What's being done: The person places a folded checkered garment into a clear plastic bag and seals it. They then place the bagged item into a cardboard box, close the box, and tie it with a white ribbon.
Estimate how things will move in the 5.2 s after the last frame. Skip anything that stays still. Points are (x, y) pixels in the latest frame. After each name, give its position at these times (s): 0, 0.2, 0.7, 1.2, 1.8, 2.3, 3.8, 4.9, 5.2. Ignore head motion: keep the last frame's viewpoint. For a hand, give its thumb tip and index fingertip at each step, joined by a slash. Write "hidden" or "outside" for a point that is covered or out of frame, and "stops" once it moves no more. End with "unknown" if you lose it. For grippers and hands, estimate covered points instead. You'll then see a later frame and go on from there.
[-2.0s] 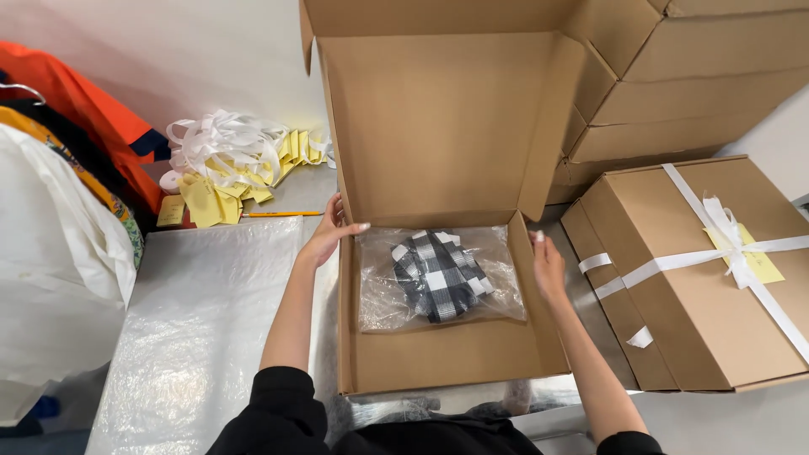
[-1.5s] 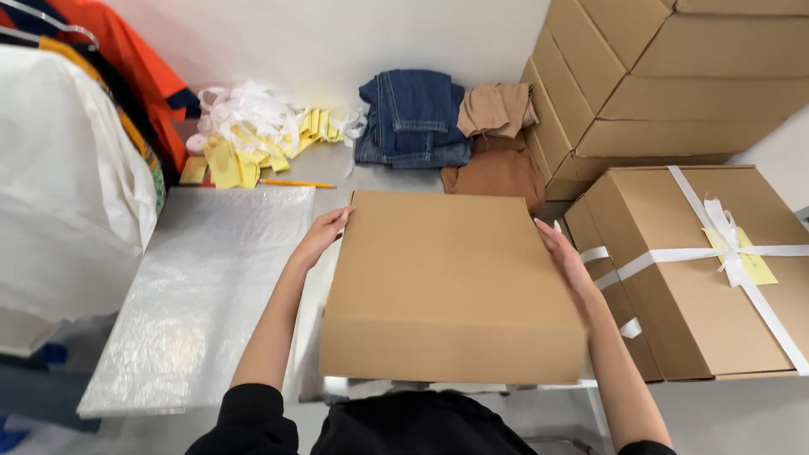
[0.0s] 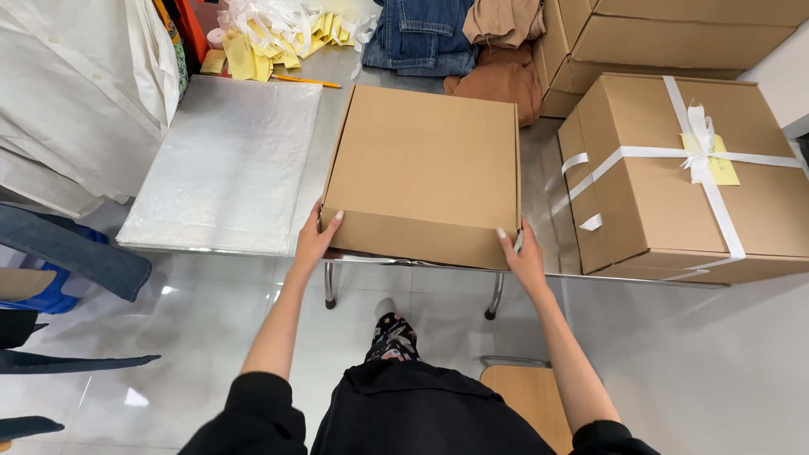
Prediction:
brown cardboard mailer box: (425, 174) (426, 176) (427, 178) (432, 176) (431, 179) (432, 177) (436, 176) (451, 180) (451, 180)
left hand: (348, 211)/(324, 196) (347, 208)/(334, 211) (340, 206)/(332, 214) (350, 205)/(332, 206) (340, 210)/(325, 209) (339, 215)/(325, 209) (344, 129)/(344, 156) (250, 163)/(256, 167) (240, 141)/(251, 147)
right hand: (497, 230)/(521, 214) (502, 225)/(516, 229) (505, 222)/(519, 232) (506, 222)/(510, 200) (408, 251)/(413, 204) (410, 224)/(408, 190) (499, 187)/(526, 180) (397, 148)/(398, 138) (411, 118)/(413, 116)

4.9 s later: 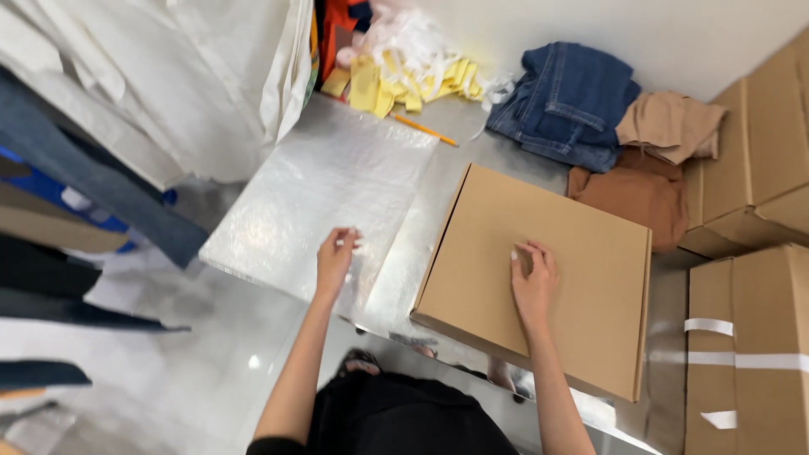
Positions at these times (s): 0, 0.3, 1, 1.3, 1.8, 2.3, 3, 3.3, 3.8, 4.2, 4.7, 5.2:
long white ribbon: hidden hidden hidden (409, 52) (409, 52) (391, 39) (401, 83) (407, 72) (379, 118) (413, 174) (392, 240) (367, 292)
left hand: (353, 229)/(357, 232) (350, 201)/(357, 207) (408, 131)/(410, 135) (405, 108)/(407, 108) (419, 97)/(420, 93) (385, 72)/(397, 75) (376, 107)/(366, 100) (391, 115)/(387, 73) (419, 137)/(426, 130) (419, 176)/(411, 185) (354, 207)/(367, 202) (340, 264)/(352, 265)
right hand: (515, 256)/(518, 246) (537, 223)/(540, 220) (443, 167)/(445, 164) (427, 148)/(434, 138) (431, 142)/(439, 135) (413, 56)/(396, 67) (404, 81)/(405, 81) (402, 71)/(395, 68) (347, 111)/(352, 117) (424, 169)/(433, 162) (393, 228)/(389, 248) (378, 289)/(385, 295)

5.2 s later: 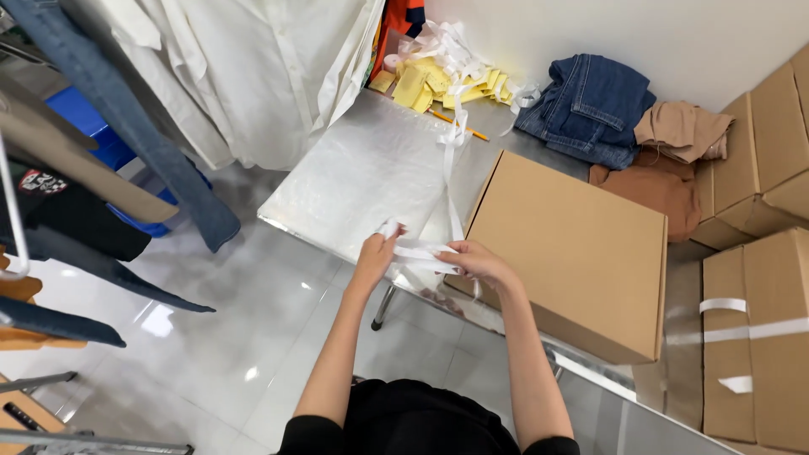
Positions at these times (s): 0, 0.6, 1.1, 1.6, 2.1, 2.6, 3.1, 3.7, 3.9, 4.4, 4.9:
long white ribbon: (427, 253) (336, 324) (287, 388) (317, 432) (329, 413) (340, 426) (371, 400) (443, 359) (461, 324) (488, 322) (481, 310)
left hand: (402, 226)/(409, 233) (308, 294)/(316, 302) (286, 364)/(278, 392) (296, 389)/(316, 393) (341, 405)/(353, 398) (335, 411)/(366, 404) (384, 381)/(397, 368) (445, 368)/(455, 382) (447, 349)/(457, 339) (491, 339)/(483, 315) (477, 302)/(478, 300)
right hand: (435, 254)/(440, 262) (351, 340)/(344, 349) (302, 363)/(297, 369) (313, 436)/(306, 428) (374, 405)/(369, 402) (345, 446)/(337, 434) outside/(424, 436) (446, 357)/(455, 326) (489, 312)/(490, 295) (495, 315)/(505, 306) (483, 316)/(493, 306)

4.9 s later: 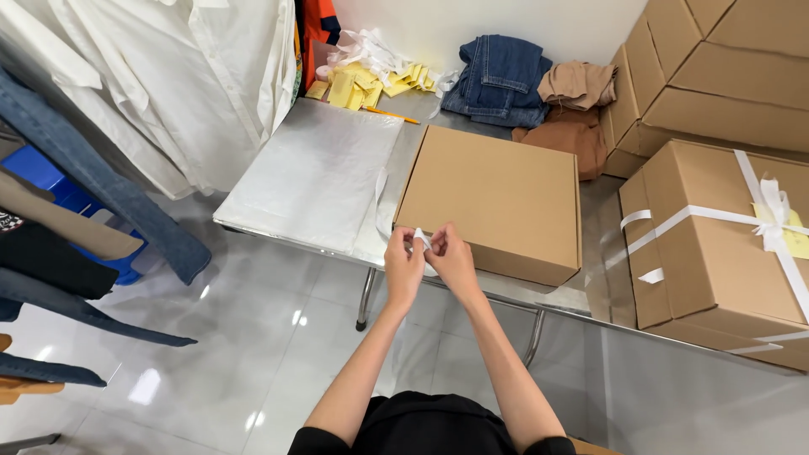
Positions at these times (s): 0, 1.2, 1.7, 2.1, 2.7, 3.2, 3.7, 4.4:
long white ribbon: (420, 243) (455, 296) (458, 285) (415, 284) (370, 260) (369, 287) (367, 296) (416, 295)
left hand: (416, 238)/(418, 238) (446, 263)/(445, 267) (452, 292)/(445, 295) (418, 285)/(417, 290) (318, 252)/(322, 255) (302, 265)/(304, 261) (339, 290)/(330, 294) (365, 280)/(357, 293)
right hand: (428, 254)/(434, 243) (503, 322)/(508, 274) (464, 277)/(467, 281) (426, 265)/(414, 259) (422, 262)/(419, 260) (439, 281)/(449, 302) (406, 313)/(399, 311) (470, 311)/(469, 317)

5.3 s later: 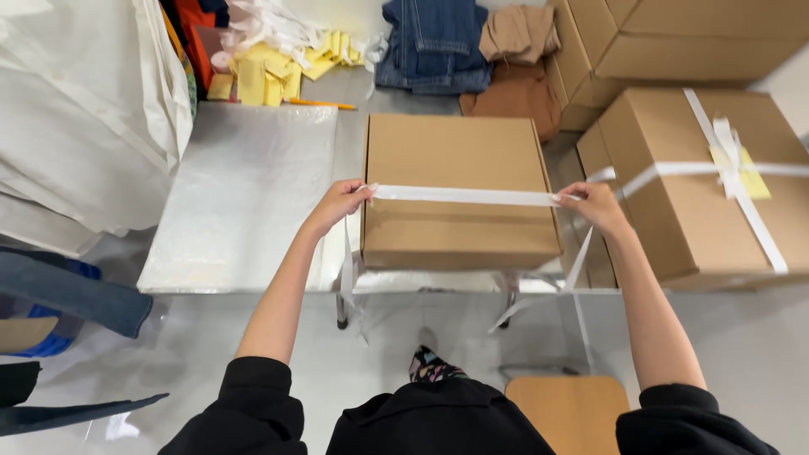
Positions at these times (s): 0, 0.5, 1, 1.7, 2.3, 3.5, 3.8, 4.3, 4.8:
brown cardboard mailer box: (458, 190) (458, 190) (458, 190) (459, 182) (453, 180) (483, 86) (472, 70) (469, 63) (469, 63)
long white ribbon: (463, 196) (459, 175) (459, 173) (459, 177) (451, 174) (363, 157) (387, 154) (432, 126) (444, 124)
left hand: (373, 192)/(372, 203) (374, 170)/(369, 179) (373, 162)/(367, 173) (365, 165)/(364, 176) (360, 167)/(360, 179) (362, 124)/(368, 128) (372, 124)/(378, 125) (432, 118)/(434, 116) (442, 119)/(447, 119)
right hand: (556, 200)/(558, 195) (542, 174)/(550, 179) (545, 176)/(552, 178) (546, 180)/(548, 187) (539, 188)/(544, 195) (564, 125)/(557, 129) (547, 116)/(538, 115) (524, 109)/(524, 109) (474, 106)/(475, 106)

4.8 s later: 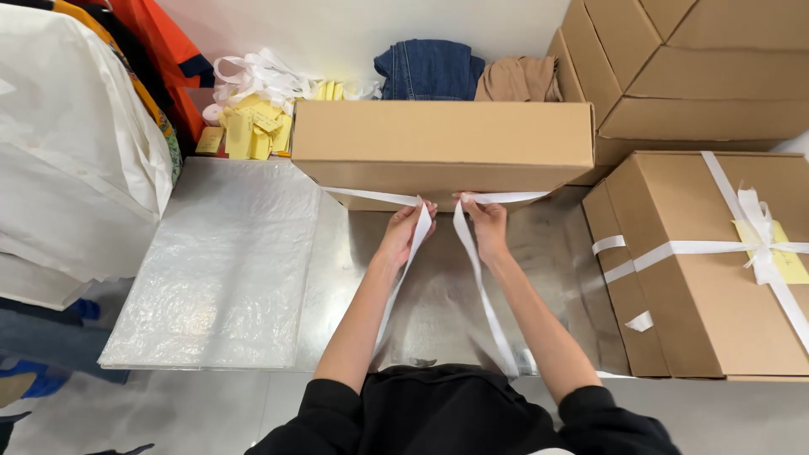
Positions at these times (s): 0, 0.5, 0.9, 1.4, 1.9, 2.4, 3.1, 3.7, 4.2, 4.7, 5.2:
left hand: (423, 201)/(430, 199) (426, 207)/(432, 205) (431, 206)/(438, 209) (435, 209)/(440, 213) (437, 206)/(438, 208) (442, 201)/(438, 208) (434, 193)/(429, 199) (417, 189)/(426, 188) (386, 209)/(407, 208) (411, 196)/(421, 194) (407, 189)/(416, 181)
right hand: (456, 192)/(458, 192) (433, 206)/(435, 203) (432, 204)/(434, 200) (433, 206)/(435, 206) (440, 199)/(440, 204) (433, 220)/(434, 218) (428, 208)/(429, 208) (435, 199)/(430, 205) (438, 199)/(435, 203) (437, 189)/(433, 194) (436, 200)/(438, 202)

